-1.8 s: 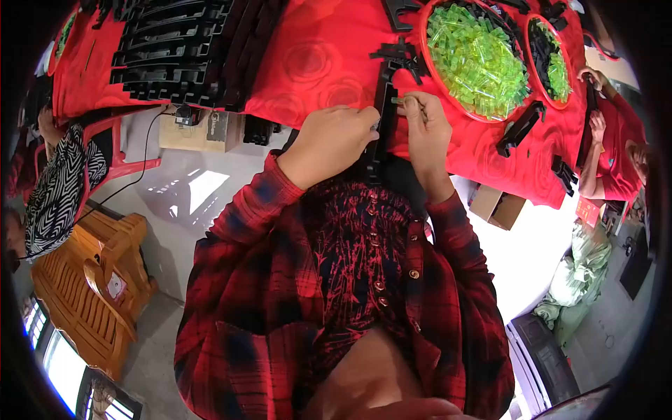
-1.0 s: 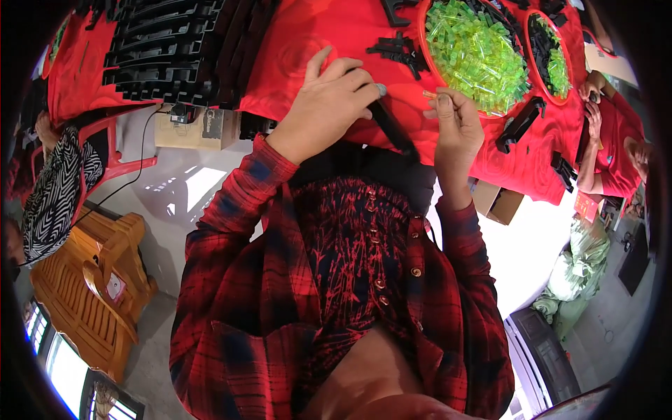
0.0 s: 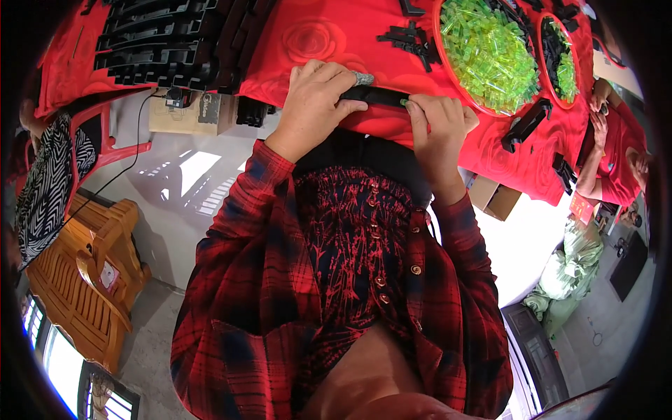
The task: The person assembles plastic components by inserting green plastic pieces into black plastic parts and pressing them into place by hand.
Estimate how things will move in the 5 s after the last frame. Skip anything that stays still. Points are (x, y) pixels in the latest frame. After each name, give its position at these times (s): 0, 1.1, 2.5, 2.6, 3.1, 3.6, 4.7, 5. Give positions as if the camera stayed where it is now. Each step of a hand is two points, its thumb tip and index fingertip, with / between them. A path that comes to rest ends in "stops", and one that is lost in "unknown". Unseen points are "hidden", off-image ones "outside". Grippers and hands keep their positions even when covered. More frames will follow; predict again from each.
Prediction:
long black plastic part: (376, 96) (376, 97) (368, 94) (372, 93) (382, 97) (382, 97) (404, 85) (401, 82)
left hand: (362, 105)/(356, 83) (363, 107)/(357, 85) (362, 104)/(357, 85) (365, 102)/(360, 83) (358, 107)/(352, 85) (353, 110)/(346, 83) (353, 97)/(385, 110) (358, 99)/(377, 107)
right hand: (411, 105)/(414, 101) (406, 106)/(409, 100) (385, 101)/(387, 93) (388, 101)/(387, 92) (504, 77)/(510, 72) (515, 53)/(521, 43) (483, 74)/(485, 62) (418, 100)/(433, 77)

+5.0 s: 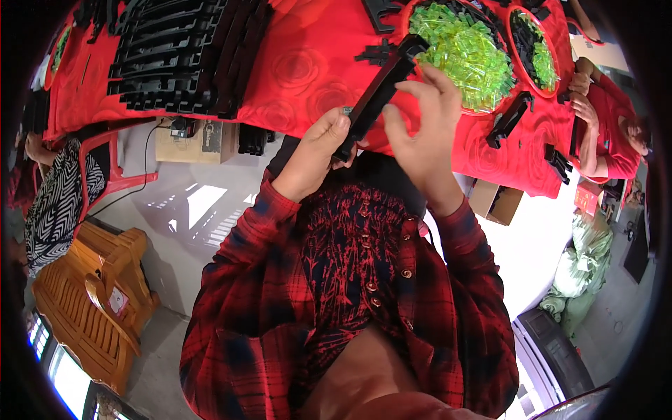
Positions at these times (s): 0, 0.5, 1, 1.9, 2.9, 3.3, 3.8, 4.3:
long black plastic part: (379, 94) (383, 89) (379, 93) (309, 134) hidden hidden hidden hidden
left hand: (342, 115)/(361, 121) (355, 124)/(361, 123) (344, 122)/(357, 127) (281, 178)/(285, 157) (299, 123)/(294, 129) (339, 101)/(333, 106) (342, 109)/(337, 113) (334, 126)/(330, 130)
right hand: (395, 108)/(404, 84) (374, 115)/(396, 83) (375, 118)/(396, 89) (360, 132)/(347, 106) (391, 128)/(385, 115) (391, 137)/(382, 122) (391, 141)/(385, 123) (397, 141)/(388, 124)

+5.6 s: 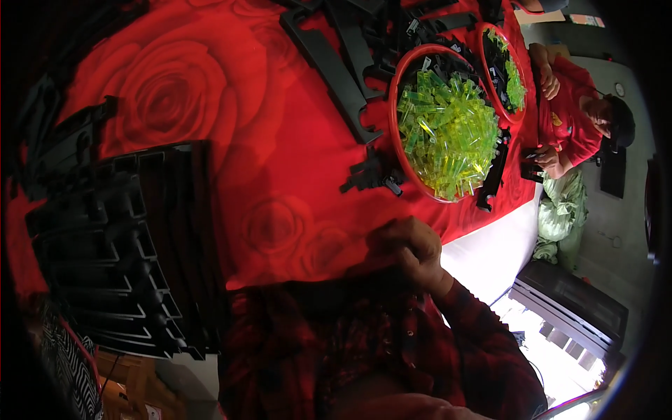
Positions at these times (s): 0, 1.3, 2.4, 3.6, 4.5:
long black plastic part: (331, 75) (323, 55) (359, 140) (396, 229) (344, 205)
left hand: (287, 238)/(281, 237) (362, 80)/(292, 41) (363, 198)/(341, 146) (371, 269)/(388, 240) (318, 190)/(358, 185)
right hand: (397, 247)/(386, 236) (379, 230)/(369, 223) (388, 224)/(377, 214) (446, 220)/(434, 185) (486, 143)/(489, 130)

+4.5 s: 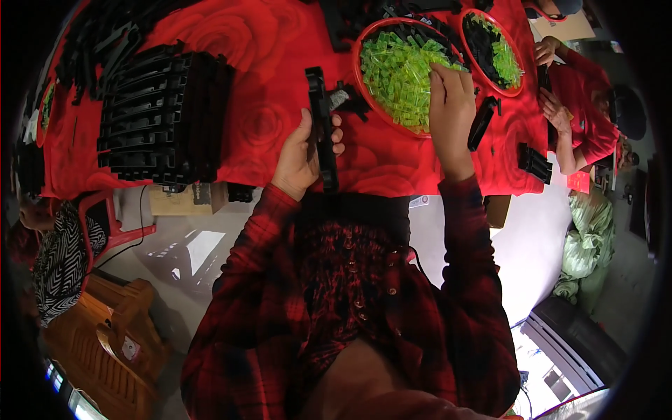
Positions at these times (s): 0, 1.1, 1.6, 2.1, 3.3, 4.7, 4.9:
small translucent green piece: hidden (335, 124) (329, 136) (328, 140) hidden hidden hidden
left hand: (298, 108)/(330, 109) (316, 117)/(342, 114) (318, 118)/(338, 112) (317, 118)/(335, 107) (315, 115)/(332, 106) stops
right hand: (434, 76)/(435, 66) (341, 111)/(339, 104) (331, 122)/(332, 118) (331, 128)/(331, 122) (329, 127)/(327, 119) (332, 128)/(337, 123) (331, 127)/(337, 121)

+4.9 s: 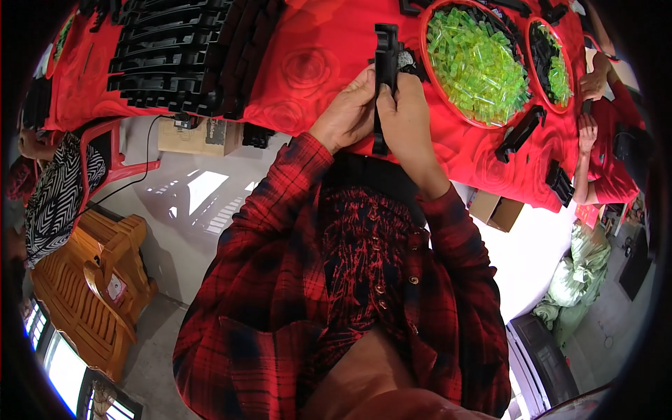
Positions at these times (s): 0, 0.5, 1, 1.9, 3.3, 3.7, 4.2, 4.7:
long black plastic part: (384, 89) (387, 90) (389, 93) (397, 94) (396, 103) (403, 101) (415, 98) (407, 102)
small translucent green piece: hidden (385, 91) hidden hidden hidden hidden (405, 108) (409, 100)
left hand: (366, 70)/(388, 69) (373, 71)/(394, 70) (375, 74)/(396, 73) (378, 76)/(406, 79) (378, 86)/(398, 86) (388, 86)/(409, 86) (397, 89)/(418, 85) (398, 87)/(415, 86)
right hand: (382, 87)/(390, 82) (387, 94)/(391, 87) (390, 95)/(396, 91) (395, 97)/(392, 86) (390, 98)/(398, 96) (420, 108)/(429, 89) (414, 117)/(415, 110) (419, 112)/(404, 94)

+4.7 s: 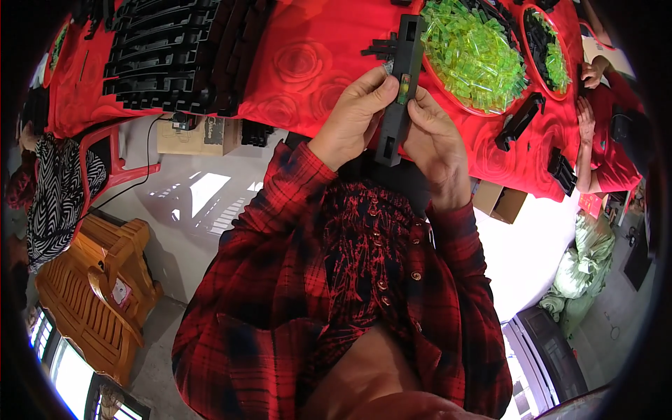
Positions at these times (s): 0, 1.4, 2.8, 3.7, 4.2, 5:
long black plastic part: (401, 91) (391, 90) (393, 87) (391, 90) (388, 93) (377, 85)
small translucent green piece: (403, 89) (389, 93) (392, 90) (386, 92) stops
left hand: (391, 76)/(409, 75) (366, 47)/(397, 59) (373, 45)/(408, 60) (367, 49)/(401, 64) (366, 50)/(404, 70) (358, 48)/(395, 68)
right hand: (413, 101)/(398, 83) (395, 101)/(393, 81) (400, 94)/(398, 75) (405, 90)/(402, 69) (401, 96)/(403, 67) (385, 101)/(405, 81)

